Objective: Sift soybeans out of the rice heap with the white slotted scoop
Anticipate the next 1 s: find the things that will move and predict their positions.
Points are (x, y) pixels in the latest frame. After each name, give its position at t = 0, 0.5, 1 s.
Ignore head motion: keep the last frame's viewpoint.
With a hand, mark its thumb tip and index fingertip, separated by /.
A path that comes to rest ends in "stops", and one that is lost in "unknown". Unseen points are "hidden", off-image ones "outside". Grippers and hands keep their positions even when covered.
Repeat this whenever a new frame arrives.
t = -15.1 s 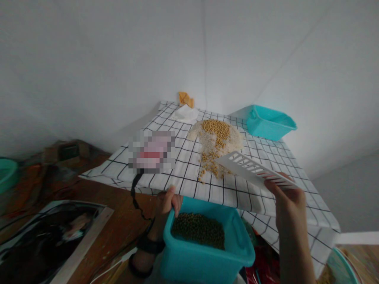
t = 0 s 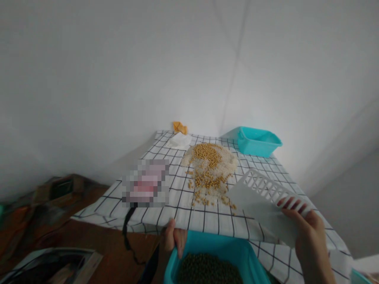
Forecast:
white slotted scoop: (268, 204) (280, 219) (281, 222)
right hand: (283, 209)/(285, 206) (293, 222)/(299, 219) (295, 228)/(302, 230)

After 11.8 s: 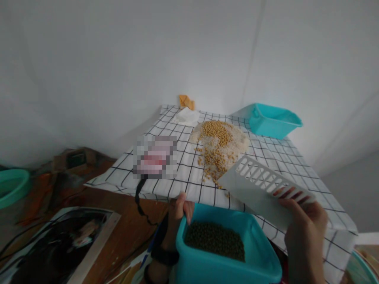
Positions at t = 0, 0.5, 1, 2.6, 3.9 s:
white slotted scoop: (265, 190) (260, 190) (256, 192) (259, 176) (269, 192)
teal plastic tub of dark beans: hidden (223, 241) (220, 233) (218, 232) hidden
right hand: (279, 198)/(281, 197) (272, 195)/(275, 194) (269, 197)/(272, 194) (272, 182)/(277, 185) (284, 199)/(288, 203)

